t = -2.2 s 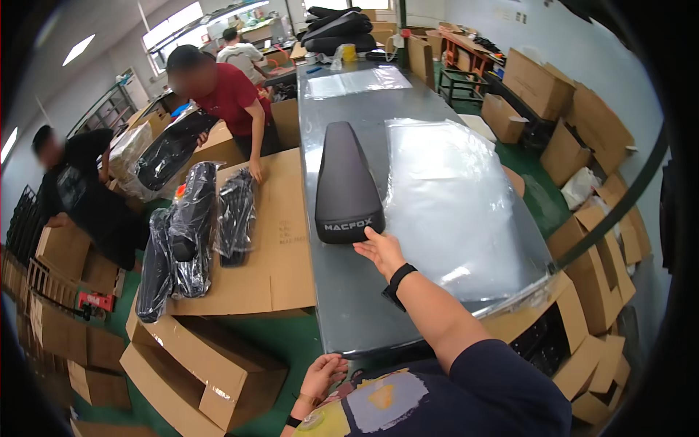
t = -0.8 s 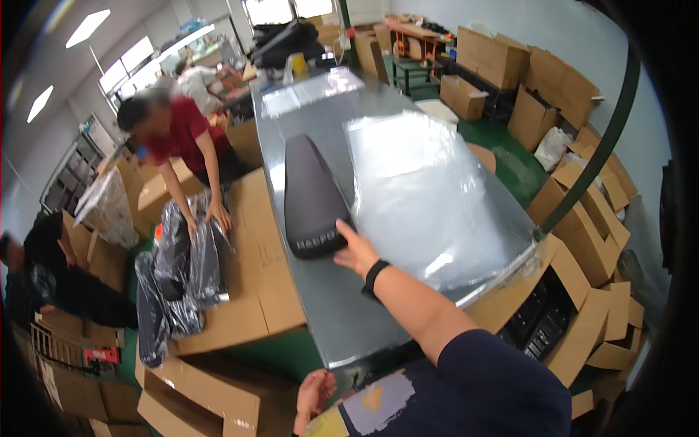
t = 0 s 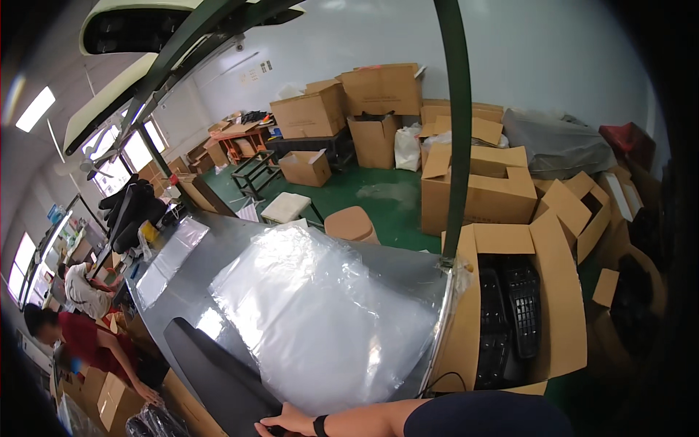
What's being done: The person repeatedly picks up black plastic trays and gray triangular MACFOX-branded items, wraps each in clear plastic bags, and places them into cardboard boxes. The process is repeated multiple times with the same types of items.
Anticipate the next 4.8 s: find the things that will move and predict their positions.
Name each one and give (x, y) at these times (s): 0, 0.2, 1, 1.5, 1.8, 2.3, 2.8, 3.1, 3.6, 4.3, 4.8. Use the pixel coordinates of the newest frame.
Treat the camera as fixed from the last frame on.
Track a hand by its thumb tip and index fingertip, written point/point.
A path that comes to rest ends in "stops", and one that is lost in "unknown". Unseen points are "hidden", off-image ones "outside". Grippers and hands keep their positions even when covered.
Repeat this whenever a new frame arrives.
black MACFOX bike seat: (218, 377) (218, 388) (231, 412) (231, 410) (232, 407) (233, 404) stops
left hand: (258, 426)/(272, 415) (259, 428)/(275, 422) (294, 432)/(296, 431) (279, 427)/(292, 428) (287, 431)/(287, 432) outside outside outside outside outside (275, 427)/(290, 431)
right hand: (261, 418)/(275, 409) (259, 420)/(270, 416) (290, 423)/(287, 418) (284, 419)/(290, 417) (289, 424)/(286, 419) (275, 420)/(281, 416) (358, 433)/(346, 426) (362, 429)/(354, 425) (268, 426)/(277, 421) (274, 409)/(282, 413) (275, 421)/(282, 413)

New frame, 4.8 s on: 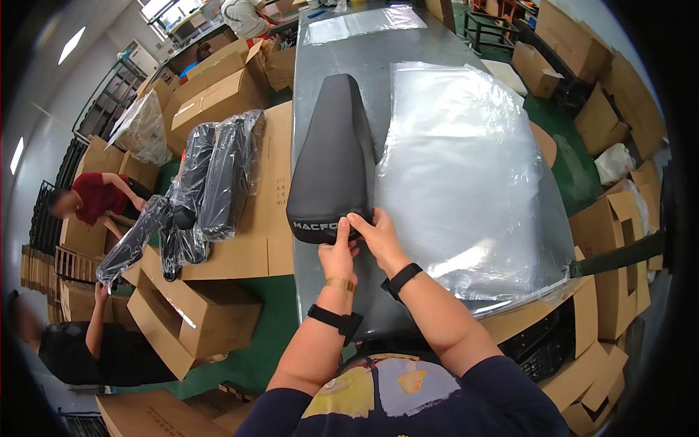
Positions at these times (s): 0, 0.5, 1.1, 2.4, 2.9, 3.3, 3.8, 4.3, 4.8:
black MACFOX bike seat: (332, 162) (334, 161) (335, 162) (335, 162) (335, 162) (335, 162) (317, 186) (278, 268) (223, 260)
left hand: (344, 218)/(347, 232) (350, 230)/(351, 236) (343, 277)/(339, 273) (274, 346)/(275, 347) (276, 348)/(278, 349) (274, 352)/(276, 353) (284, 350)/(279, 346) (265, 284)/(288, 259) (200, 319)/(201, 292)
right hand: (352, 213)/(360, 212) (356, 224)/(359, 212) (375, 232)/(372, 222) (406, 292)/(401, 306) (391, 289)/(390, 301) (355, 236)/(359, 224) (334, 257)/(333, 246) (235, 361)/(243, 337) (266, 353)/(261, 338)

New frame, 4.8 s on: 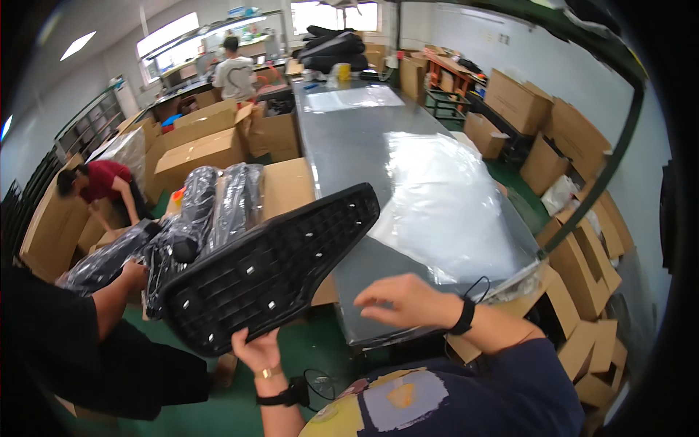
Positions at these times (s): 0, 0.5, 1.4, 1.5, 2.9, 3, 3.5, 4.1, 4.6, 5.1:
black MACFOX bike seat: (273, 268) (425, 292) (520, 252) (519, 251) (437, 250) stops
clear plastic bag: hidden hidden (438, 209) (437, 209) (336, 196) (343, 193) (356, 195) (359, 196) (352, 202) (363, 205)
left hand: (246, 328)/(243, 302) (354, 292)/(366, 283) (436, 237)/(430, 234) (434, 235)/(428, 233) (353, 245)/(342, 236) (367, 239)/(355, 229) (360, 236)/(362, 236) (351, 242)/(354, 241) (317, 227)/(322, 225) (347, 254)/(344, 258)
right hand: (368, 314)/(362, 300) (469, 294)/(455, 283) (542, 278)/(529, 284) (541, 277)/(528, 283) (500, 171)/(484, 165) (455, 191)/(443, 181) (371, 231)/(375, 227) (382, 212)/(378, 213) (390, 199)/(373, 174) (392, 180)/(390, 171)

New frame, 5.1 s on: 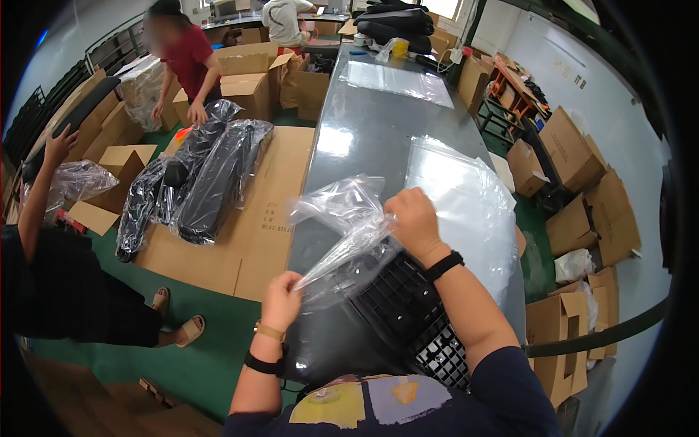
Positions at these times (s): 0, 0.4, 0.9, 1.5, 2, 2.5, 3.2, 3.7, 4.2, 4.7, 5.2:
black MACFOX bike seat: (408, 311) (408, 311) (408, 311) (397, 278) (416, 313) (425, 328) (408, 302) (365, 275) (321, 264) (263, 225) (258, 219)
clear plastic bag: (342, 235) (335, 207) (334, 221) (336, 207) (333, 205) (320, 201) (341, 219) (317, 220) (309, 250) (267, 220) (260, 215)
left hand: (304, 283)/(299, 286) (278, 247)/(284, 248) (329, 257)/(323, 263) (341, 262)/(326, 242) (345, 254)/(345, 247) (365, 256)/(368, 243) (387, 258)/(386, 247) (424, 273)/(425, 264) (416, 320)/(423, 309) (236, 281)/(244, 263) (221, 351)/(224, 348)
right hand: (391, 216)/(391, 206) (396, 184)/(396, 187) (386, 237)/(389, 243) (391, 198)/(397, 205) (487, 321)/(481, 318) (455, 388)/(436, 387) (466, 379)/(454, 357) (444, 360)/(438, 331) (383, 342)/(365, 339) (254, 276)/(251, 275) (209, 329)/(207, 321)

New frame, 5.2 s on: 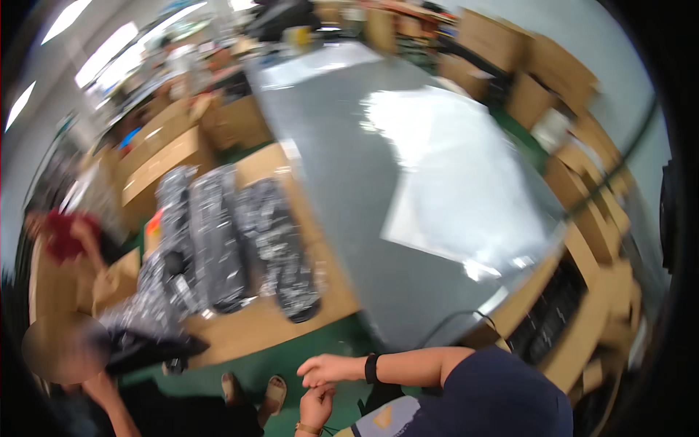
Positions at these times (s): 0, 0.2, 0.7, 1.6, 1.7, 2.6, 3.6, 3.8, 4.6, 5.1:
black MACFOX bike seat: (543, 304) (543, 304) (543, 304) (570, 330) (586, 322) (397, 197) (379, 177) stops
left hand: (331, 392)/(331, 387) (383, 394)/(385, 387) (469, 372)/(464, 365) (494, 380)/(483, 386) (502, 375)/(491, 382) (383, 358)/(392, 332) (378, 299)/(383, 297) (391, 319)/(395, 317) (378, 387)/(380, 383) (379, 379)/(381, 376)
right hand: (309, 380)/(300, 374) (409, 391)/(392, 380) (526, 354)/(526, 353) (535, 360)/(532, 354) (541, 355)/(535, 349) (458, 357)/(448, 309) (433, 199)/(412, 218) (444, 217)/(424, 235) (404, 261)/(397, 254) (409, 252)/(400, 247)

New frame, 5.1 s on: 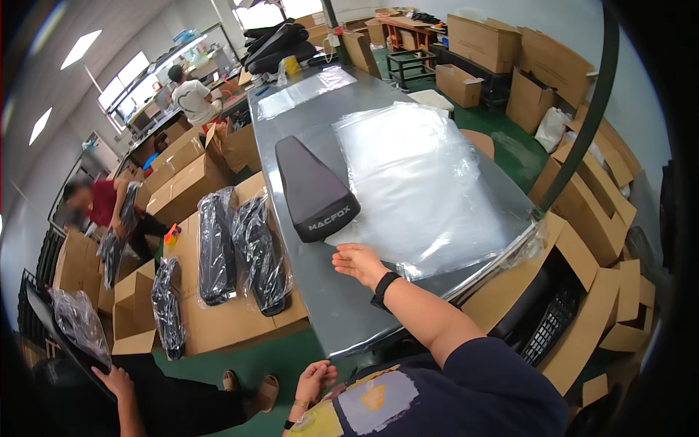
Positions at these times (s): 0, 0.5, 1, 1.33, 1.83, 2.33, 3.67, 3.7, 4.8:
black MACFOX bike seat: (312, 190) (314, 191) (305, 172) (306, 165) (320, 168) (326, 188) (439, 326) (447, 330) (602, 344)
left hand: (323, 366)/(328, 364) (317, 367)/(321, 365) (315, 314)/(320, 311) (318, 305)/(323, 302) (319, 306)/(324, 304) (290, 239)/(304, 240) (458, 342)/(462, 342) (462, 346)/(466, 345) (561, 397)/(568, 382)
right hand: (342, 251)/(339, 248) (340, 223)/(336, 225) (331, 199)/(326, 198) (335, 193)/(331, 188) (343, 194)/(336, 196) (336, 254)/(346, 228) (465, 407)/(469, 388) (469, 411)/(473, 392) (553, 430)/(552, 420)

